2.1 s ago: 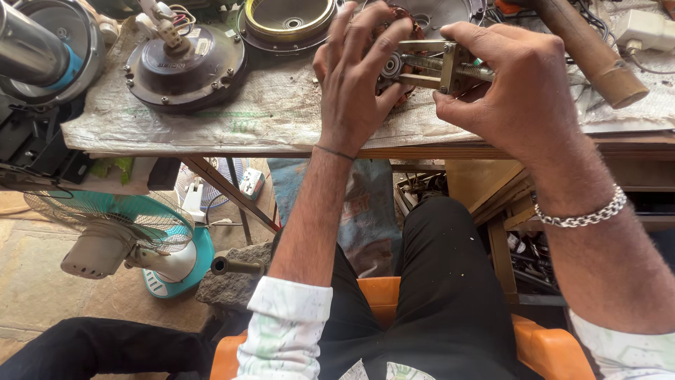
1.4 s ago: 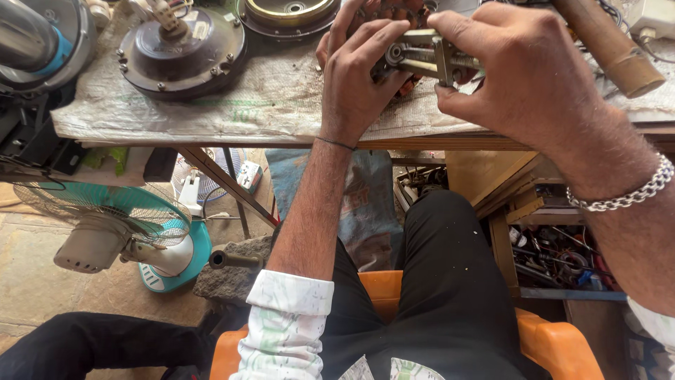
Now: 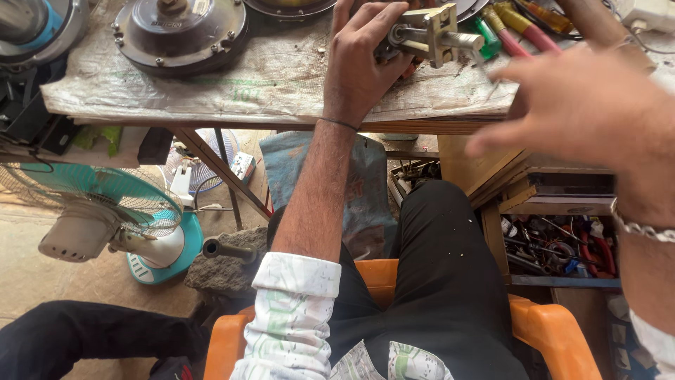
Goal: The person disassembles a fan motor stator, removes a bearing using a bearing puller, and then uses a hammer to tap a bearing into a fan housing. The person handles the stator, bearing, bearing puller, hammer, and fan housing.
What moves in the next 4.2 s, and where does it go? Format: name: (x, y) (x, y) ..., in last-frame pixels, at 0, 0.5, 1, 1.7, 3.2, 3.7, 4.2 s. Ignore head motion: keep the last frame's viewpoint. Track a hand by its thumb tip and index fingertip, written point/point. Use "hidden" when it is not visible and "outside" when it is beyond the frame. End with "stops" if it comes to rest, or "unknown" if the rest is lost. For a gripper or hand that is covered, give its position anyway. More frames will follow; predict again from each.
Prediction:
right hand: (471, 140)/(493, 55) (471, 144)/(484, 57) (467, 133)/(484, 55) (448, 34)/(469, 31) (432, 138)/(466, 57) (422, 98)/(463, 31) outside/(469, 18)

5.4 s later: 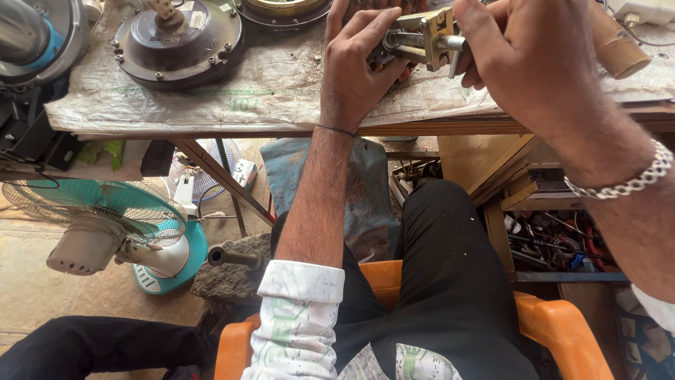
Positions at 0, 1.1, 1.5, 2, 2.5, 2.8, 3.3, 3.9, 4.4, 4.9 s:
copper-wound fan stator with shaft and bearing: (378, 35) (381, 34) (387, 37) (392, 44) (394, 44) (399, 41) (394, 38) (402, 38) (401, 41) (400, 43)
metal two-jaw bearing puller: (430, 40) (433, 41) (442, 41) (448, 46) (451, 41) (467, 48) (472, 43) (482, 45) stops
left hand: (401, 58)/(397, 9) (409, 61)/(410, 4) (414, 66)/(420, 8) (416, 72)/(427, 17) (418, 55)/(413, 25) (423, 60)/(434, 14) (430, 66)/(434, 11) (430, 51)/(429, 14) (441, 54)/(422, 22) (422, 35)/(419, 27)
right hand: (465, 18)/(474, 48) (481, 69)/(460, 30) (484, 91)/(474, 20) (476, 98)/(477, 34) unknown

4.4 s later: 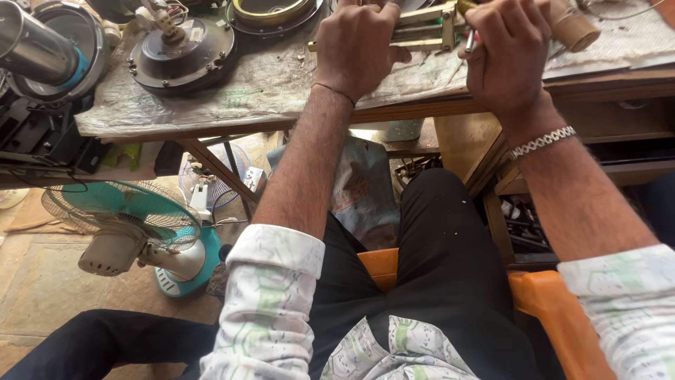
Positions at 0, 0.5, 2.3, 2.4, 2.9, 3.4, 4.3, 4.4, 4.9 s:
copper-wound fan stator with shaft and bearing: (369, 35) (369, 38) (374, 42) (373, 41) (363, 44) (363, 47) stops
metal two-jaw bearing puller: (436, 27) (437, 28) (435, 22) (435, 20) (427, 12) (433, 17) (428, 26) (426, 27) (421, 28)
left hand: (406, 43)/(385, 17) (387, 28)/(383, 21) (409, 38)/(388, 16) (409, 41)/(389, 16) (407, 44)/(389, 10) (410, 51)/(393, 19) (397, 37)/(377, 30) (402, 46)/(387, 30) (398, 27)/(382, 30)

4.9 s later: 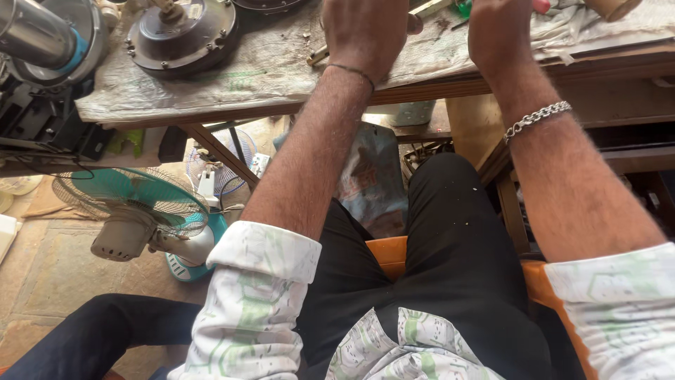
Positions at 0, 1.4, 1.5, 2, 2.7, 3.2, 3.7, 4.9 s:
copper-wound fan stator with shaft and bearing: (373, 30) (367, 13) (371, 12) (366, 22) stops
metal two-jaw bearing puller: (435, 4) outside outside outside outside outside outside outside
left hand: (410, 4)/(393, 8) outside outside (360, 22)/outside (387, 53)/outside (381, 40)/outside (383, 38)/outside (387, 29)/outside
right hand: outside/(483, 0) outside outside outside outside outside (428, 17)/(459, 27) outside

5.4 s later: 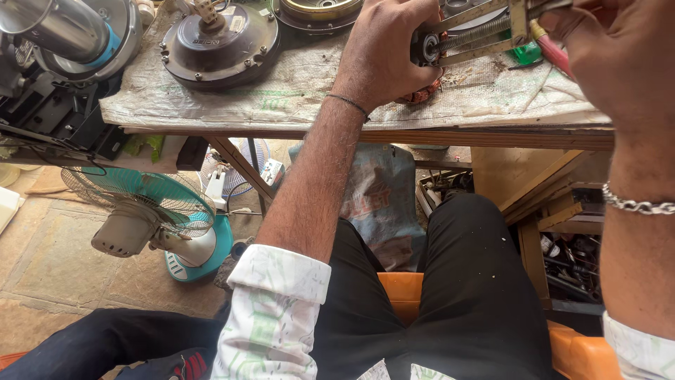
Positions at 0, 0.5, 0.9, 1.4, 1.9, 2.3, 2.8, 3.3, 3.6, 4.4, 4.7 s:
metal two-jaw bearing puller: (498, 25) (499, 26) (493, 29) (493, 32) (493, 35) (489, 34) (491, 37) (490, 37) (488, 28) stops
right hand: (553, 17)/(550, 29) (556, 11)/(540, 14) (557, 17)/(541, 17) (547, 21)/(541, 11) (545, 20)/(547, 19) (544, 26)/(542, 16) (536, 27)/(546, 18) (547, 23)/(532, 21) (545, 23)/(531, 24) (537, 25)/(530, 27) (537, 23)/(532, 26)

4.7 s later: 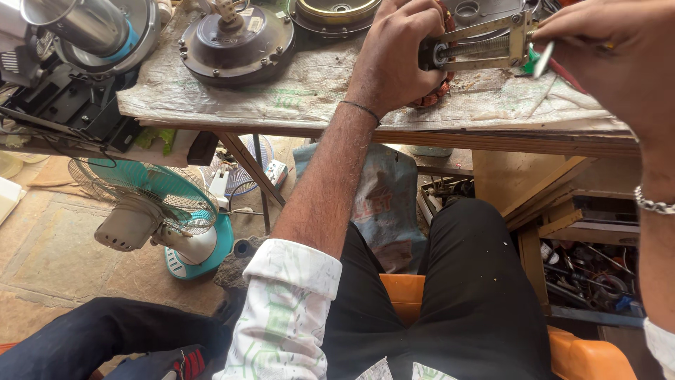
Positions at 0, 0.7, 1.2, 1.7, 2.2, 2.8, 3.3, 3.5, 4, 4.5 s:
right hand: (551, 35)/(546, 38) (554, 39)/(557, 41) (548, 43)/(555, 26) (553, 24)/(545, 15) (537, 44)/(547, 48) (560, 24)/(569, 30) (541, 44)/(553, 34) (554, 28)/(557, 16) (526, 45)/(556, 16) (577, 3)/outside

